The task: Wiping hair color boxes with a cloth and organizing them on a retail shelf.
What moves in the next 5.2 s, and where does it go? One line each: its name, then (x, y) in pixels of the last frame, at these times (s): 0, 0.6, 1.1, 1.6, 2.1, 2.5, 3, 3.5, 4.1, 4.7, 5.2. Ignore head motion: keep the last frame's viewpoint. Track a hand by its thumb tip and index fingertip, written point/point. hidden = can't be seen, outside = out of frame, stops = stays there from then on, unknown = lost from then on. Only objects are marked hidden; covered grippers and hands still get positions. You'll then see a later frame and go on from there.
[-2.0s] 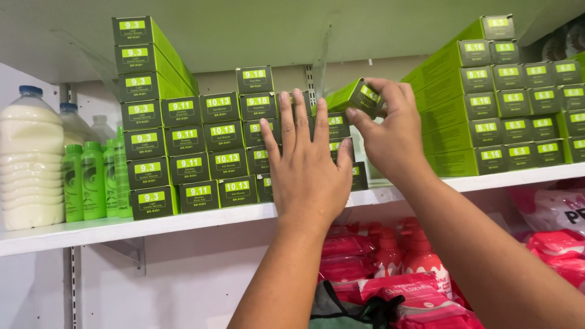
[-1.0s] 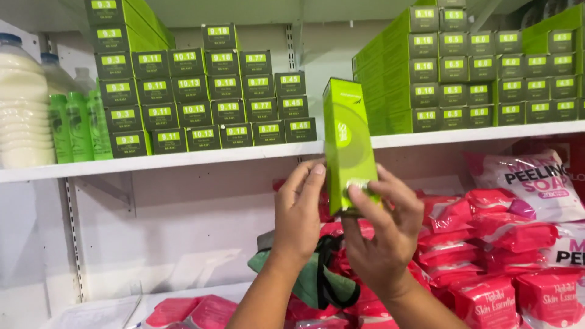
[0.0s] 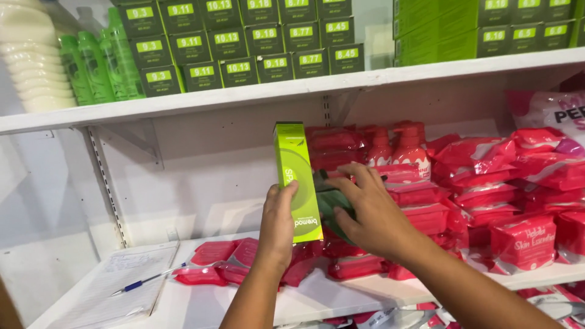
green hair color box: (298, 183) (288, 199) (333, 150) (366, 241) (362, 220) (339, 196) (336, 209) (303, 196) (302, 177) (290, 205) (313, 205)
green and gray cloth: (335, 208) (320, 198) (312, 217) (366, 161) (395, 157) (373, 183) (353, 174) (353, 187) (305, 217) (327, 168) (352, 190)
left hand: (291, 183)/(300, 185) (270, 192)/(294, 193) (318, 194)/(334, 188) (353, 217)/(348, 212) (348, 208)/(372, 217) (323, 188)/(344, 187) (323, 201)/(337, 183) (302, 197)/(295, 177) (301, 200)/(318, 193) (269, 187)/(290, 190) (295, 185)/(319, 190)
right hand: (342, 207)/(330, 182) (332, 201)/(326, 168) (330, 232)/(335, 190) (369, 149)/(382, 117) (402, 139)/(398, 136) (373, 193)/(387, 172) (349, 186)/(356, 150) (363, 221)/(363, 173) (352, 242)/(320, 232) (358, 202)/(332, 180) (357, 214)/(343, 195)

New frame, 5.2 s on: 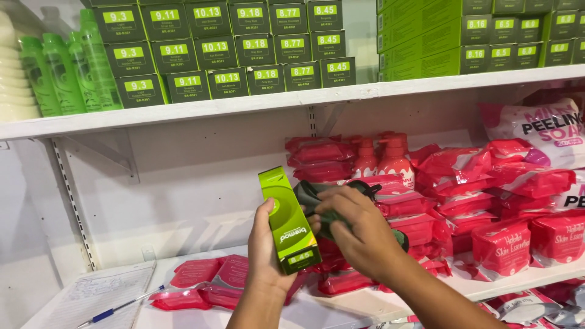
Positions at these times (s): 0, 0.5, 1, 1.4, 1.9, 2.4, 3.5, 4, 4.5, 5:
green hair color box: (289, 219) (345, 204) (437, 148) (499, 76) (493, 65) (484, 61) (464, 56) (458, 56) (445, 54) (461, 54)
green and gray cloth: (327, 206) (356, 203) stops
left hand: (270, 200)/(295, 203) (328, 199)/(322, 184) (398, 143)/(395, 127) (432, 66)/(391, 53) (443, 44)/(409, 69) (474, 72)/(406, 61) (432, 64)/(406, 89) (431, 62)/(405, 87) (429, 68)/(406, 82) (364, 62)/(358, 3)
right hand: (333, 229)/(320, 209) (371, 257)/(367, 213) (434, 235)/(442, 180) (490, 138)/(499, 97) (479, 74)/(495, 51) (469, 89)/(481, 60) (398, 120)/(450, 70) (407, 121)/(447, 72) (419, 123)/(451, 70) (406, 98)/(421, 58)

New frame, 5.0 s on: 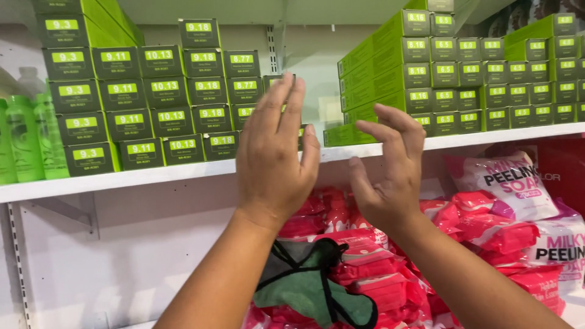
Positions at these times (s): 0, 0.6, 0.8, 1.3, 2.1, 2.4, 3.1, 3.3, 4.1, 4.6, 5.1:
green hair color box: (272, 83) (272, 83) (272, 83) (291, 92) (315, 87) (330, 89) (313, 187) (300, 219) (242, 264) (241, 282) (267, 317)
green and gray cloth: (306, 283) (306, 283) (306, 283) (306, 283) (306, 283) (306, 283) (306, 283) (306, 283) (279, 272) (279, 244) (255, 271)
left hand: (309, 128)/(297, 79) (294, 112)/(266, 55) (295, 113)/(266, 58) (294, 122)/(266, 65) (301, 120)/(271, 68) (303, 126)/(278, 77) (293, 240)/(283, 209) (288, 264)/(278, 220) (236, 269)/(247, 256) (224, 282)/(248, 274) (248, 278)/(271, 262)
right hand: (355, 158)/(362, 124) (314, 124)/(310, 93) (304, 118)/(300, 86) (284, 103)/(292, 64) (301, 97)/(322, 72) (313, 127)/(343, 94) (300, 263)/(328, 248) (293, 300)/(321, 287) (286, 280)/(286, 235) (293, 252)/(295, 208) (263, 270)/(268, 220)

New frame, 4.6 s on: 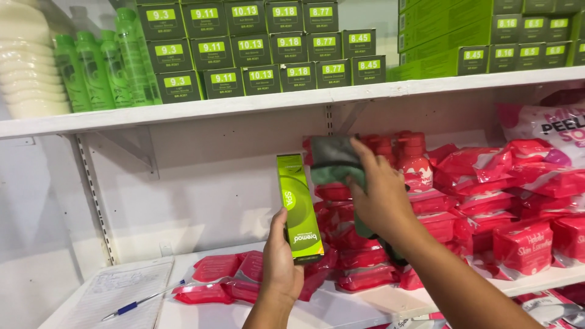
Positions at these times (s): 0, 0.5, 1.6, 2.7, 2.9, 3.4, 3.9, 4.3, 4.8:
green hair color box: (300, 208) (325, 237) (327, 190) (281, 178) (273, 204) (287, 200) (324, 191) (366, 163) (425, 79)
green and gray cloth: (340, 174) (323, 190) (363, 162) (292, 228) (323, 202) (336, 212) (313, 227) stops
left hand: (281, 210)/(300, 206) (305, 207)/(322, 197) (311, 197)/(329, 194) (283, 204)/(292, 195) (257, 203)/(272, 192) (274, 199)/(293, 198) (325, 215)/(307, 187) (365, 207)/(346, 176) (414, 119)/(404, 70)
right hand: (347, 186)/(350, 145) (322, 198)/(329, 152) (363, 154)/(370, 137) (321, 264)/(311, 225) (349, 231)/(327, 209) (327, 235)/(323, 201) (345, 227)/(340, 193) (378, 216)/(382, 182) (431, 133)/(439, 106)

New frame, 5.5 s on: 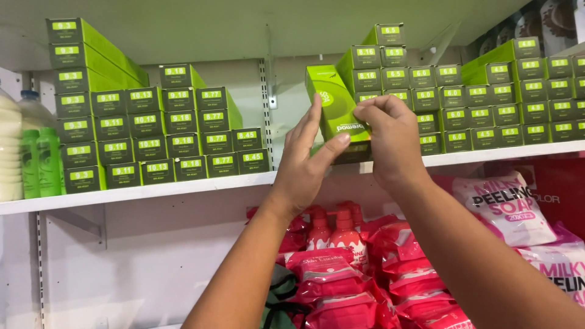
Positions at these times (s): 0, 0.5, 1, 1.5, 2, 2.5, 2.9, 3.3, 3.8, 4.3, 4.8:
green hair color box: (336, 105) (356, 124) (348, 131) (341, 129) (338, 133) (334, 134) (315, 124) stops
green hair color box: (247, 139) (247, 139) (247, 139) (247, 139) (247, 139) (247, 139) (247, 139) (247, 139) (247, 139) (246, 128) (251, 127)
green hair color box: (253, 162) (253, 162) (253, 162) (253, 162) (253, 162) (253, 162) (253, 162) (253, 162) (253, 162) (253, 162) (233, 154)
left hand: (344, 136)/(320, 94) (342, 111)/(318, 104) (340, 123)/(318, 133) (338, 130)/(327, 150) (339, 132)/(326, 154) (339, 136)/(328, 154) (295, 166)/(292, 132) (258, 149)/(236, 104) (252, 159)/(233, 109) (256, 152)/(238, 109) (256, 156)/(237, 111)
right hand: (363, 107)/(364, 104) (360, 133)/(368, 111) (341, 167)/(362, 118) (342, 170)/(356, 124) (342, 169)/(354, 129) (343, 167)/(353, 129) (341, 165)/(353, 122) (282, 165)/(272, 124) (261, 136)/(285, 87) (255, 137)/(272, 112) (276, 122)/(295, 107)

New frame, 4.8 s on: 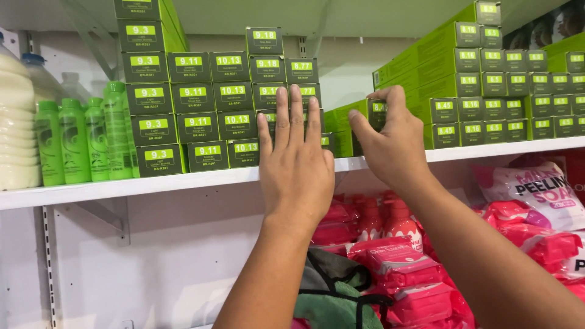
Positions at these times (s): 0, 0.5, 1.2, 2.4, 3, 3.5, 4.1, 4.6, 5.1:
green hair color box: (360, 114) (389, 118) (306, 272) (257, 288) outside (304, 315) outside (274, 316) (244, 301)
green hair color box: (347, 143) (352, 168) stops
green and gray cloth: (331, 292) (331, 292) (331, 292) (317, 274) (322, 244) (331, 251) (328, 254) (276, 307) (305, 266)
left hand: (326, 150)/(311, 98) (313, 149)/(300, 100) (298, 285)/(313, 259) (240, 273)/(266, 264) (310, 309)/(322, 294) (282, 303)/(303, 297) (317, 322)/(311, 288) (257, 288)/(278, 275) (229, 283)/(251, 281)
right hand: (353, 113)/(374, 98) (390, 157)/(427, 148) (321, 324)/(352, 315) (321, 272)/(322, 231) (323, 224)/(324, 191) (331, 242)/(344, 216) (320, 246)/(337, 211) outside/(300, 275) (311, 276)/(311, 229)

